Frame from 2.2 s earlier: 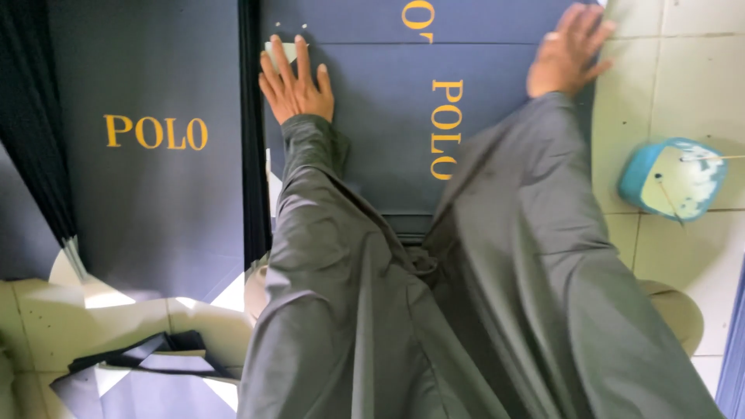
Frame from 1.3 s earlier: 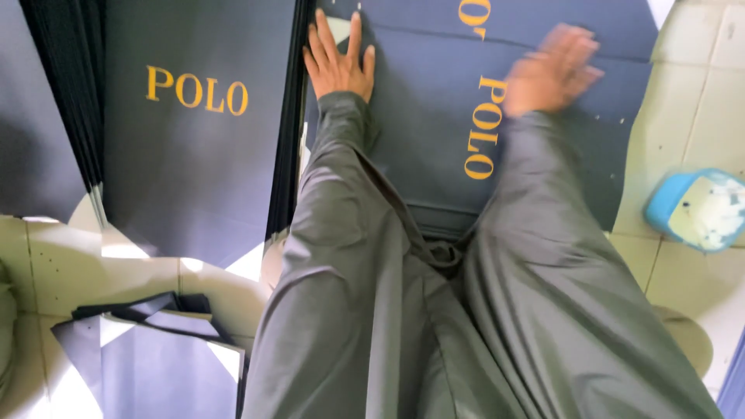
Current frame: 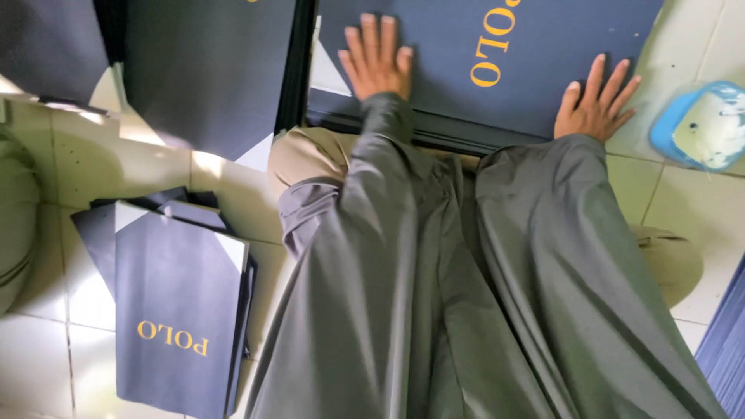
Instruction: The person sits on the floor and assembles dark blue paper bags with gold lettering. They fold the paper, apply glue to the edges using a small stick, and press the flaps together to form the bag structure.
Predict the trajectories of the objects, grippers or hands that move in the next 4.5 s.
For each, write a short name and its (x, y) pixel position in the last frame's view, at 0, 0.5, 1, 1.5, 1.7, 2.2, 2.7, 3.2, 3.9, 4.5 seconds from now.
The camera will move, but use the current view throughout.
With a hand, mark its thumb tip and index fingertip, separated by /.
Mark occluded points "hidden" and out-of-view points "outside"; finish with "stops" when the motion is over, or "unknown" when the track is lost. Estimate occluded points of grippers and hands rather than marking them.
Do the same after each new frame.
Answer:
dark blue POLO paper bag: (483, 49) (490, 27) (486, 26) (489, 41) (490, 43) (489, 45) (490, 45) (493, 47) (479, 50) (487, 6)
left hand: (413, 48)/(393, 18) (384, 26)/(352, 0) (325, 58)/(308, 48) (329, 59)/(325, 47) (324, 62)/(326, 46) (325, 64)/(326, 50) (321, 69)/(327, 55) (317, 67)/(323, 52) (310, 66)/(315, 53) (312, 49)/(318, 39)
right hand: (578, 82)/(603, 56) (517, 108)/(535, 71) (412, 89)/(399, 69) (384, 70)/(361, 63) (387, 72)/(360, 64) (385, 77)/(357, 68) (370, 78)/(340, 69) (435, 98)/(411, 90) (575, 153)/(571, 147) (589, 114)/(607, 114)

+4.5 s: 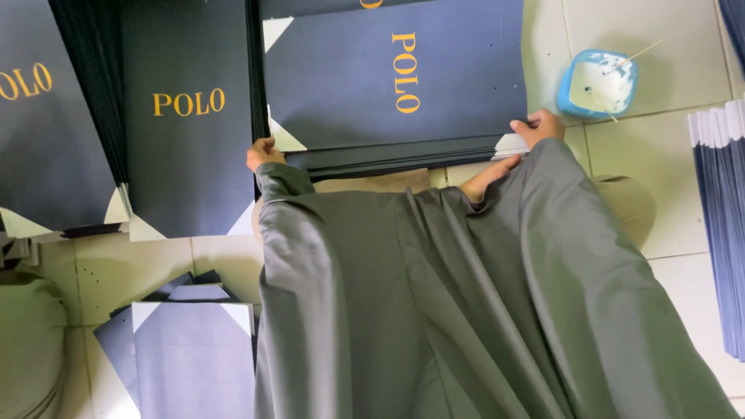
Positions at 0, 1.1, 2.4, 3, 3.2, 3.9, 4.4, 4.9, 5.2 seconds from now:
dark blue POLO paper bag: (396, 76) (335, 167) (145, 161) (125, 162) (135, 158) (145, 163) stops
dark blue POLO paper bag: hidden (303, 91) (303, 91) (303, 91) (303, 91) (370, 96) (388, 96) (371, 101) (373, 102)
left hand: (271, 148)/(273, 139) (275, 267)/(264, 223) (232, 237)/(203, 260) (241, 238)/(205, 261) (226, 244)/(182, 268) (303, 162)/(271, 145) (301, 164)/(273, 143) (300, 170)/(272, 149) (298, 166)/(276, 148)
right hand: (508, 123)/(524, 119) (490, 89)/(529, 56) (248, 172)/(252, 136) (231, 180)/(226, 133) (261, 164)/(245, 139) (486, 147)/(500, 122) (502, 138)/(538, 114) (441, 120)/(442, 87) (441, 120)/(441, 92)

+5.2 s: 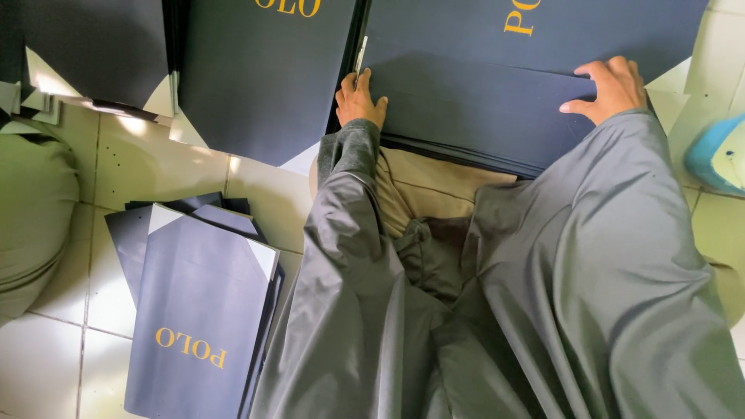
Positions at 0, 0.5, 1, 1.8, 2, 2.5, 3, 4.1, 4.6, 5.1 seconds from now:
dark blue POLO paper bag: (524, 61) (511, 85) (501, 91) (504, 95) (507, 92) (508, 89) (504, 89) (541, 110) (534, 103) (525, 100)
small wooden glue stick: hidden hidden hidden outside outside outside (684, 60) (430, 74) (476, 72) (517, 70)
left hand: (384, 100)/(367, 71) (316, 56)/(331, 43) (482, 101)/(482, 62) (477, 109)/(473, 73) (477, 107)/(473, 72) (481, 107)/(478, 71) (447, 128)/(443, 92) (480, 147)/(472, 117) (461, 122)/(458, 120) (385, 93)/(377, 64)
right hand: (564, 107)/(579, 74) (582, 206)/(579, 197) (585, 255)/(581, 225) (744, 179)/outside outside (743, 191)/(736, 184) (717, 62)/(704, 55) (444, 66)/(439, 65) (497, 63)/(496, 63) (545, 71)/(541, 72)

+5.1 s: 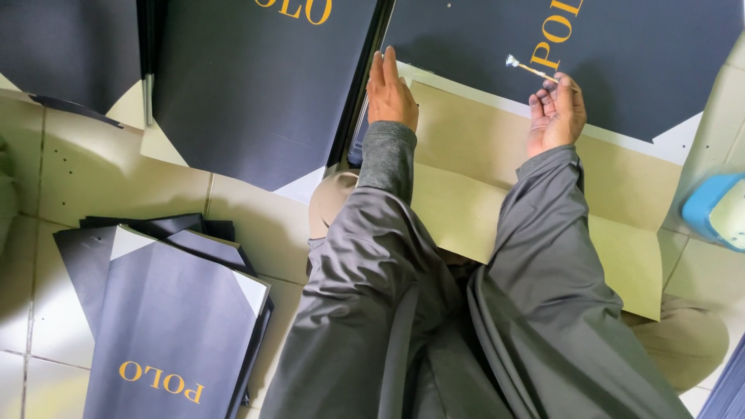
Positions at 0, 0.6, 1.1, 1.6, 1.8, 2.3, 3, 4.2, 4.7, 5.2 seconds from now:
small wooden glue stick: (536, 72) (540, 73) (495, 72) (450, 58) (441, 54) (441, 51) (438, 55) (431, 53) (496, 91) (463, 70)
left hand: (393, 83)/(387, 50) (392, 77)/(390, 50) (388, 62)/(398, 55) (390, 64)/(399, 55) (390, 65)/(400, 56) (389, 65)/(399, 56) (376, 58)/(400, 57) (372, 61)/(397, 64) (387, 58)/(401, 59) (393, 64)/(403, 63)
right hand: (565, 77)/(559, 76) (569, 78)/(563, 77) (522, 69)/(516, 70) (473, 51)/(466, 52) (465, 47)/(458, 47) (469, 46)/(463, 44) (462, 49)/(454, 48) (452, 47)/(445, 46) (519, 88)/(513, 87) (483, 66)/(476, 65)

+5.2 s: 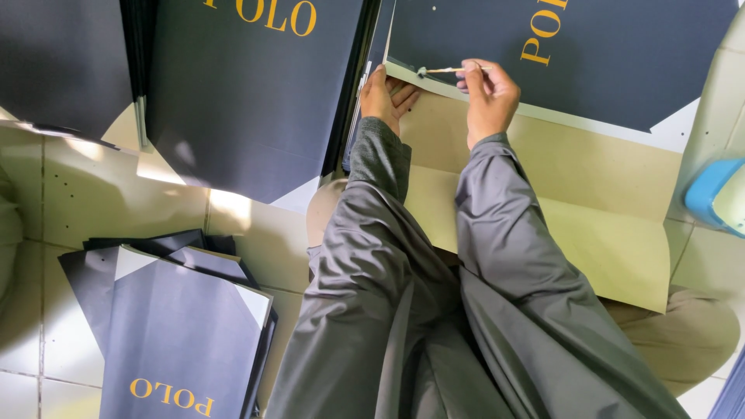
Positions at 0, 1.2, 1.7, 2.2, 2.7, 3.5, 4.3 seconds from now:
small wooden glue stick: (451, 70) (463, 89) (547, 116) (478, 96) (559, 117) (512, 122) (537, 130)
right hand: (470, 65)/(463, 65) (484, 91)/(478, 88) (568, 120)/(561, 114) (501, 100)/(494, 95) (577, 125)/(572, 116) (507, 148)/(507, 136) (537, 155)/(536, 141)

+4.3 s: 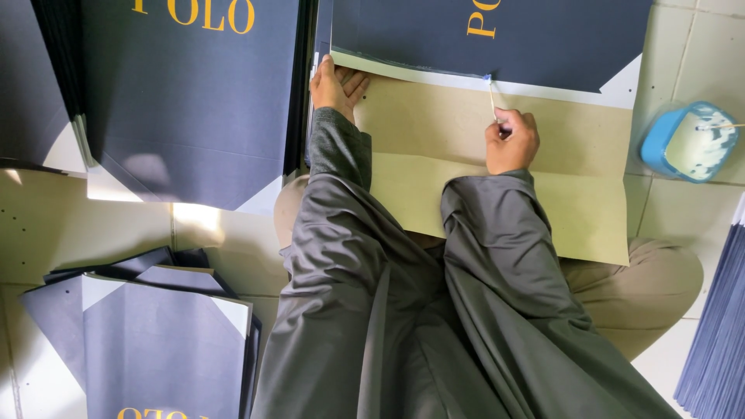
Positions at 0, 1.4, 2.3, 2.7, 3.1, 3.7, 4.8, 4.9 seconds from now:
dark blue POLO paper bag: (480, 84) (478, 85) (476, 85) (476, 85) (475, 84) (473, 85) (463, 79) (465, 80)
small wooden glue stick: (492, 101) (477, 95) (509, 105) (533, 107) (502, 102) (509, 107) (678, 159) (675, 159)
left hand: (325, 57)/(331, 62) (323, 56)/(332, 60) (323, 58)/(328, 61) (323, 58)/(328, 60) (322, 58)/(328, 59) (319, 57)/(326, 59) (305, 50)/(324, 52) (307, 50)/(325, 51)
right hand: (496, 125)/(493, 112) (486, 122)/(479, 108) (521, 129)/(515, 116) (530, 132)/(526, 119) (511, 126)/(506, 112) (519, 131)/(515, 118) (693, 174)/(687, 166) (687, 175)/(682, 167)

